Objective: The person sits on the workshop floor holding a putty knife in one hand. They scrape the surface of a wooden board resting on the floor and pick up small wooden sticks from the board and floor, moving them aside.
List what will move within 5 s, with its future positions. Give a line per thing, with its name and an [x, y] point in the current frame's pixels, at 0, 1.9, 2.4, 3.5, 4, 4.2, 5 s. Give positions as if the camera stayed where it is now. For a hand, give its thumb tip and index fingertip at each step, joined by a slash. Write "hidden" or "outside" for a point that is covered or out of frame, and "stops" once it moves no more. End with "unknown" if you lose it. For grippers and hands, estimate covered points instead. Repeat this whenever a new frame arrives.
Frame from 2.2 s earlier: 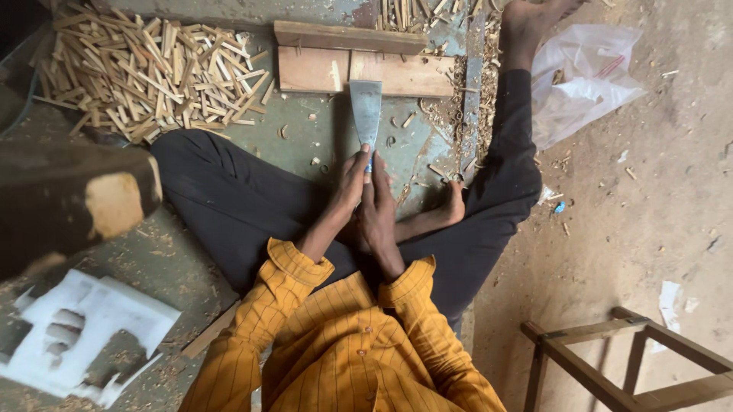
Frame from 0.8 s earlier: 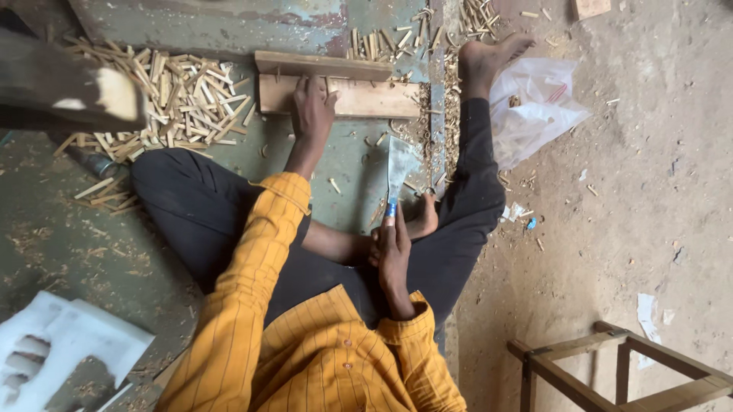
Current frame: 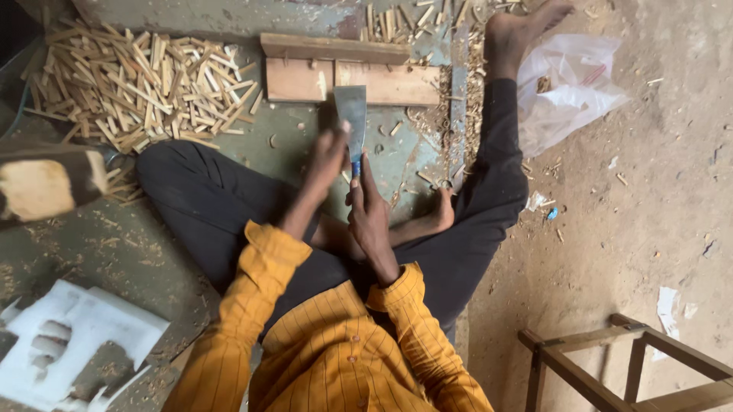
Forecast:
putty knife with blue-banded handle: [355, 140] [496, 228] [489, 229] [481, 224] [482, 222] [474, 213] [497, 215]
small wooden stick: hidden hidden hidden hidden [382, 21] [398, 2] outside
left hand: [341, 122]/[346, 142] [365, 14]/[377, 11] unknown
right hand: [356, 183]/[367, 155] [482, 263]/[489, 242] [475, 267]/[483, 246] [459, 263]/[479, 240] [462, 261]/[480, 238] [453, 249]/[474, 229] [486, 255]/[492, 228]

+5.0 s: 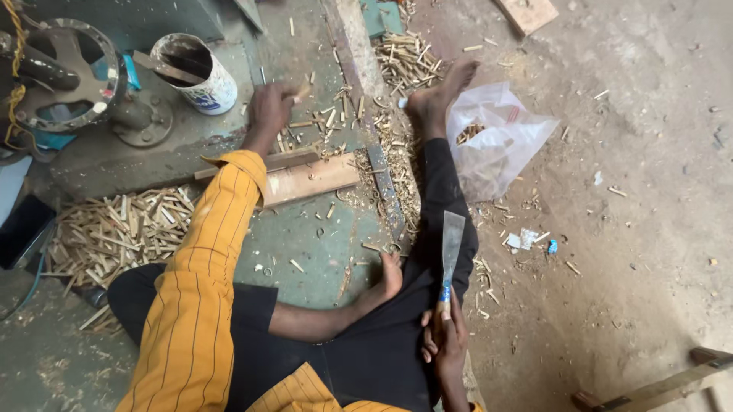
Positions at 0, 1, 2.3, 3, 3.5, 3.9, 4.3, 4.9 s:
putty knife with blue-banded handle: [449, 270] [454, 265] [283, 235] [283, 227] [320, 247] [292, 237] [290, 233] [294, 229]
small wooden stick: [300, 93] [256, 195] [258, 186] [275, 170] hidden hidden hidden hidden
left hand: [295, 102]/[292, 90] [253, 195]/[250, 189] [285, 239]/[300, 248] [276, 215]/[284, 230] [268, 183]/[266, 183] [250, 197]/[252, 197] [290, 233]/[311, 242] [264, 206]/[274, 214]
right hand: [447, 315]/[451, 284] [455, 308]/[458, 279] [284, 275]/[294, 245] [289, 264]/[297, 239] [322, 286]/[334, 258] [298, 275]/[308, 248] [292, 272]/[298, 244] [306, 270]/[309, 244]

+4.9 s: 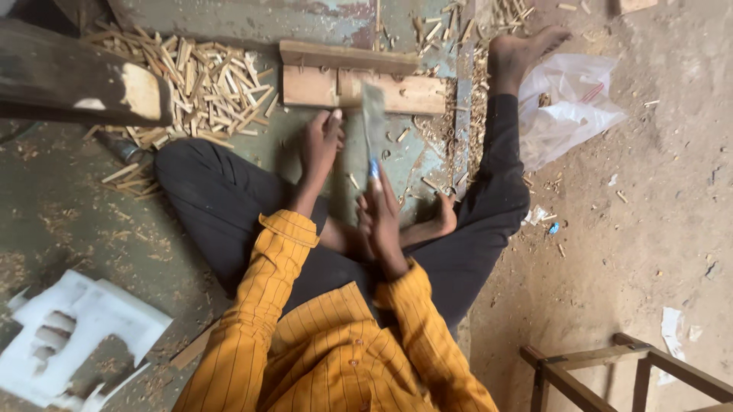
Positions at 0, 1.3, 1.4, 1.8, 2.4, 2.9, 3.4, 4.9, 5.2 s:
putty knife with blue-banded handle: [372, 143] [502, 237] [501, 236] [502, 230] [502, 229] [494, 222] [504, 222] [359, 150] [356, 140]
small wooden stick: hidden hidden hidden hidden hidden hidden [351, 60] [339, 79] [339, 79]
left hand: [338, 108]/[341, 120] [355, 27]/[365, 10] [354, 25]/[362, 9] [364, 25]/[380, 13] [362, 24]/[379, 9] [371, 4]/[370, 1] [348, 65]/[346, 59] [358, 160]/[366, 172] [358, 148]/[367, 162]
right hand: [377, 188]/[380, 163] [492, 265]/[500, 251] [492, 265]/[500, 250] [491, 261]/[498, 246] [491, 261]/[499, 246] [481, 256]/[491, 239] [492, 253]/[498, 235] [359, 185]/[368, 163] [353, 174]/[366, 149]

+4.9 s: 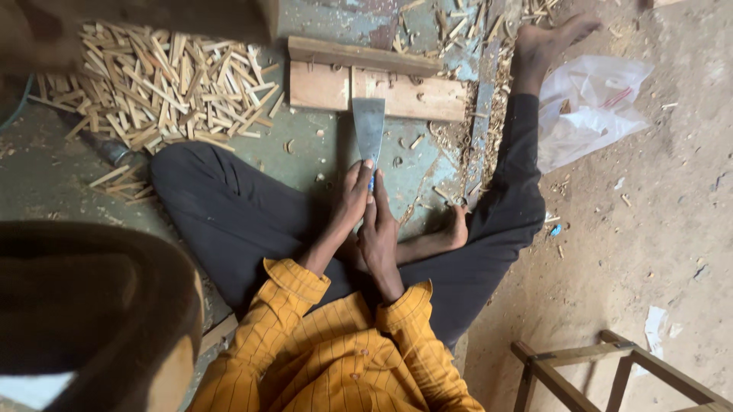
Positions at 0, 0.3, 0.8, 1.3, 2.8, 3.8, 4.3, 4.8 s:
putty knife with blue-banded handle: [370, 156] [368, 145] [380, 152] [421, 204] [355, 123] [508, 251] stops
small wooden stick: [353, 82] [353, 82] [381, 76] hidden hidden hidden hidden hidden
small wooden stick: hidden hidden hidden hidden hidden hidden [379, 51] [421, 14]
left hand: [367, 164]/[374, 176] [368, 152]/[376, 165] [352, 123]/[356, 132] [349, 80]/[346, 80] [351, 121]/[355, 141] [354, 40]/[363, 26] [377, 36]/[377, 28] [412, 37]/[414, 15]
right hand: [370, 198]/[379, 172] [365, 186]/[379, 158] [383, 198]/[384, 173] [417, 245]/[422, 219] [352, 164]/[371, 138] [493, 286]/[504, 266] [493, 288]/[497, 266] [493, 284]/[499, 262]

